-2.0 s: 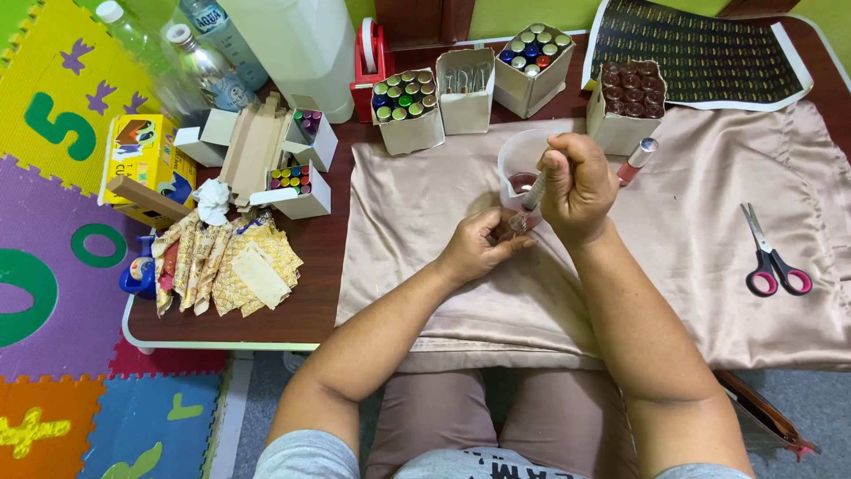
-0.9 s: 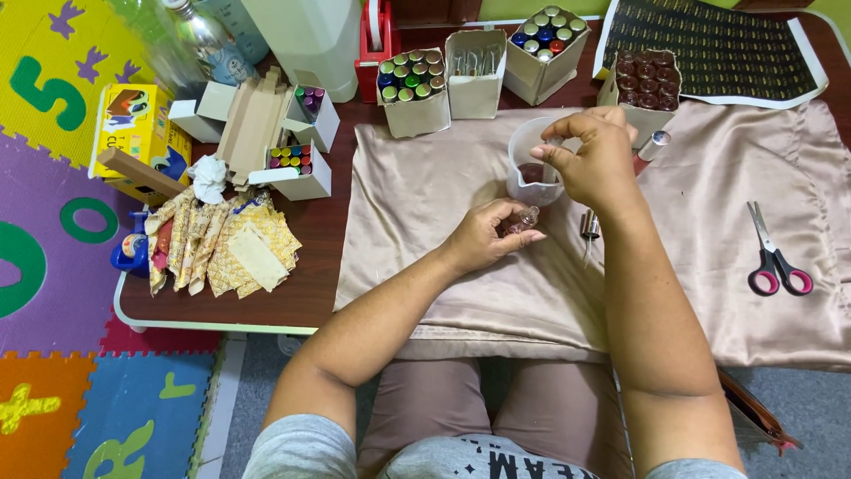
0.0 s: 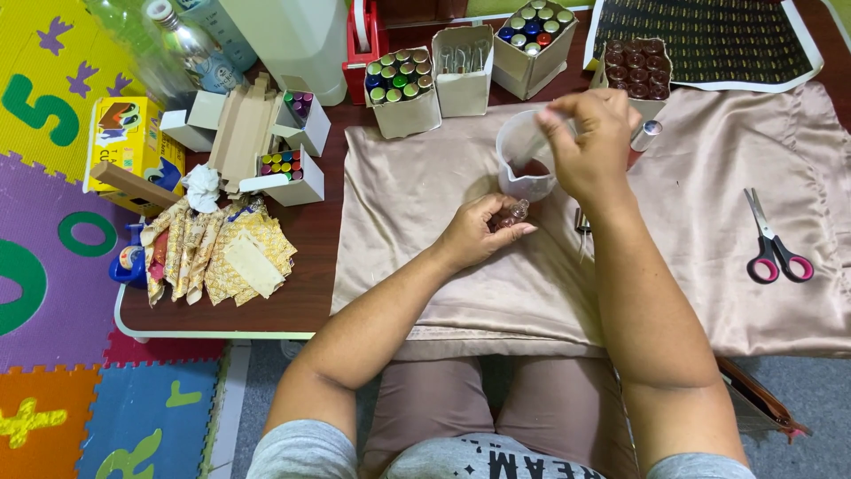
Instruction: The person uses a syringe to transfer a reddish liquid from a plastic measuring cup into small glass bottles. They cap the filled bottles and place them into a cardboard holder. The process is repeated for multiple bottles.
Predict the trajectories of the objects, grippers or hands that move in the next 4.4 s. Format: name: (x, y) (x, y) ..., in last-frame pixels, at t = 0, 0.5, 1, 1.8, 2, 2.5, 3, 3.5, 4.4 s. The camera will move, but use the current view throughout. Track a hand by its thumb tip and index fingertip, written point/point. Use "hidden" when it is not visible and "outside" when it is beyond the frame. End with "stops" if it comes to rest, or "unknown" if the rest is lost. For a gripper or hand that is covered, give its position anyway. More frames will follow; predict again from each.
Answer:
plastic syringe: (535, 145) (574, 153) (542, 175) (544, 169) (562, 132) (539, 156) (538, 162) (537, 157) (546, 174)
right hand: (542, 117)/(553, 110) (622, 115)/(609, 98) (559, 135)/(558, 115) (563, 142)/(564, 116) (613, 118)/(604, 93) (520, 150)/(530, 130) (524, 150)/(534, 142) (542, 119)/(548, 115) (570, 132)/(570, 116)

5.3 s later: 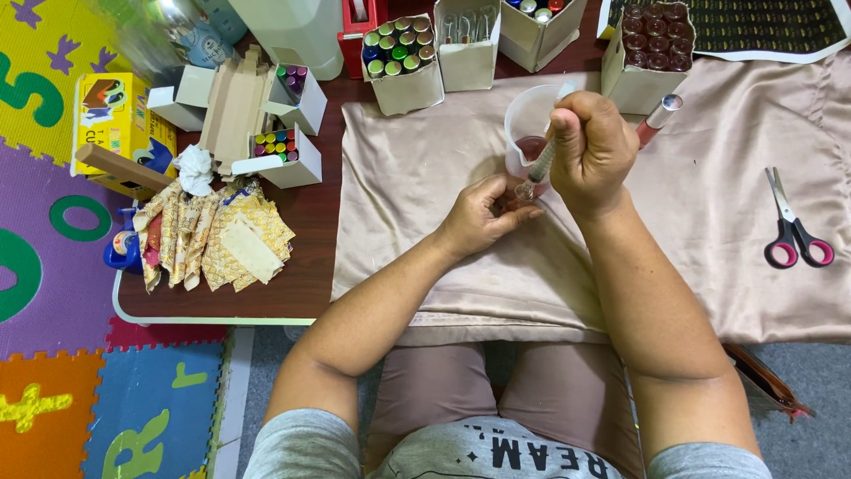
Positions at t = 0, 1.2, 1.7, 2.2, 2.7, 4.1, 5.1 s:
plastic syringe: (544, 160) (554, 132) (557, 140) (557, 141) (555, 127) (551, 152) (585, 111)
right hand: (561, 114)/(558, 116) (530, 130)/(545, 120) (544, 137)/(550, 130) (549, 134)/(560, 128) (544, 115)/(565, 117) (580, 121)/(572, 86) (657, 100)/(652, 58)

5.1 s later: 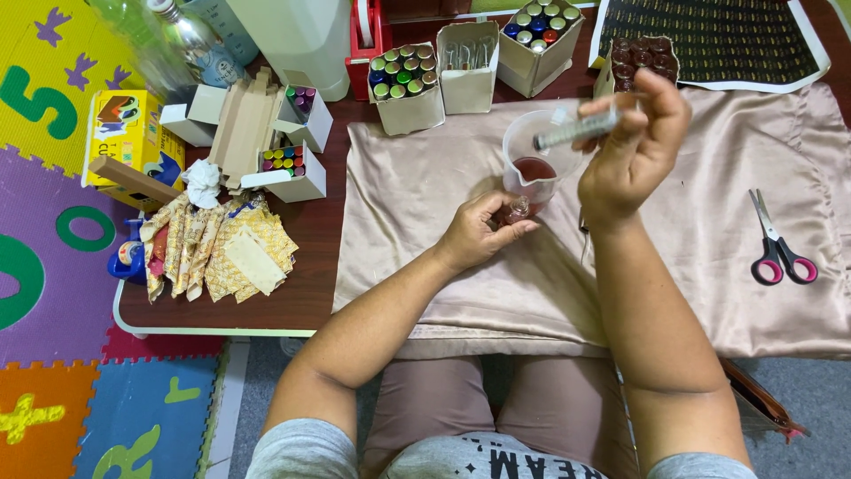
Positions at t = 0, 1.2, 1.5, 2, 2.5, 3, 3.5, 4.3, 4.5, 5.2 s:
plastic syringe: (576, 130) (541, 159) (552, 132) (577, 155) (546, 175) (540, 183) (581, 126) (541, 156) stops
right hand: (641, 121)/(635, 84) (528, 148)/(539, 144) (564, 100)/(571, 110) (628, 129)/(616, 107) (564, 146)/(563, 123) (547, 149)/(545, 136) (645, 86)/(627, 61) (532, 146)/(541, 138) (535, 151)/(546, 145) (532, 141)/(550, 140)

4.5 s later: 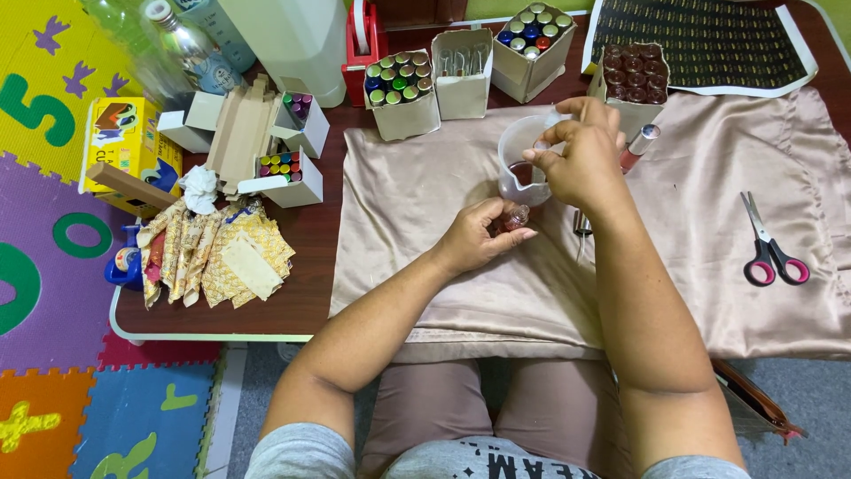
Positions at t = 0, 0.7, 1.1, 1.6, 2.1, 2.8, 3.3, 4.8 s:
plastic syringe: (540, 164) (537, 165) (536, 148) (566, 145) (541, 175) (530, 181) (533, 181) (540, 165)
right hand: (530, 156)/(541, 150) (527, 147)/(545, 145) (542, 118)/(560, 126) (612, 112)/(615, 98) (554, 148)/(563, 117) (537, 157)/(543, 131) (550, 156)/(540, 138) (527, 144)/(542, 139)

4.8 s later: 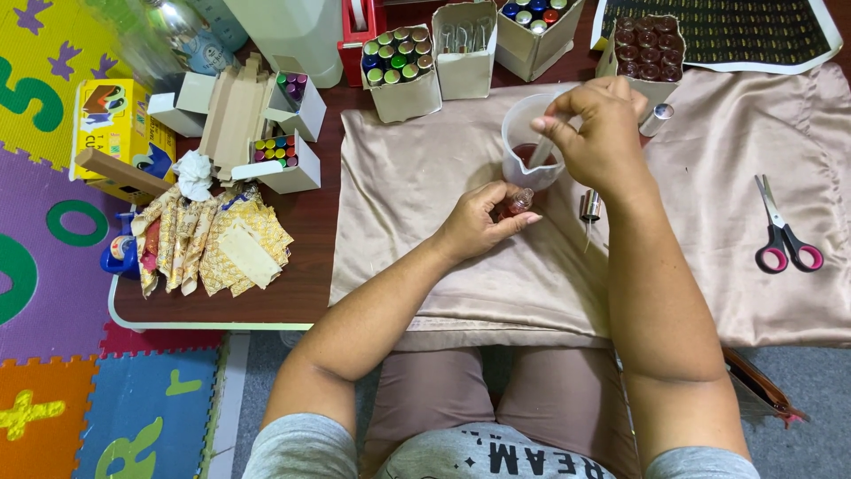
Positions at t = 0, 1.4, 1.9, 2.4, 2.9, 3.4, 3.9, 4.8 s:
plastic syringe: (545, 146) (544, 170) (541, 173) (538, 177) (551, 151) (550, 136) (547, 148) (564, 123)
right hand: (531, 124)/(547, 118) (561, 140)/(557, 117) (557, 141)/(552, 123) (555, 140)/(546, 133) (593, 125)/(585, 99) (533, 129)/(544, 118) (529, 141)/(540, 131) (601, 101)/(600, 100)

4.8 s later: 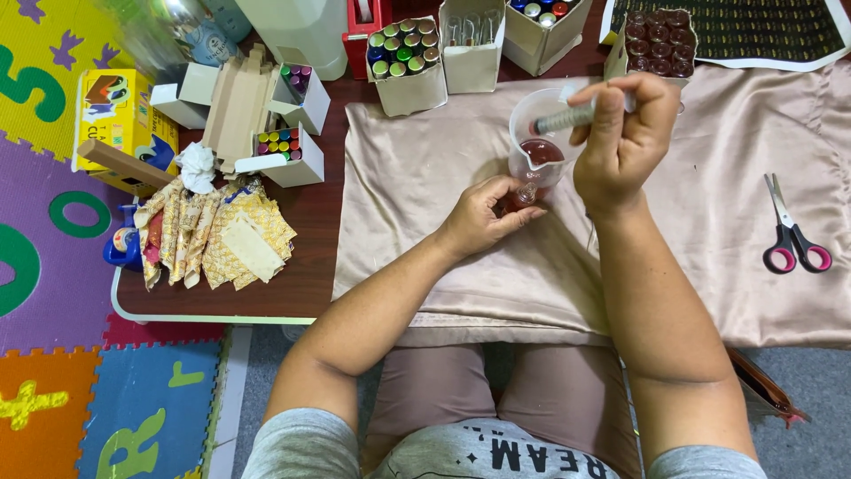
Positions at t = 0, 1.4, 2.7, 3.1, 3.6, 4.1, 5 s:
plastic syringe: (574, 116) (548, 163) (562, 101) (554, 142) (552, 143) (574, 117) (553, 161)
right hand: (613, 94)/(613, 92) (567, 125)/(569, 109) (581, 82)/(596, 73) (536, 136)/(548, 120) (539, 124)/(546, 122) (623, 92)/(622, 87) (583, 129)/(581, 109)

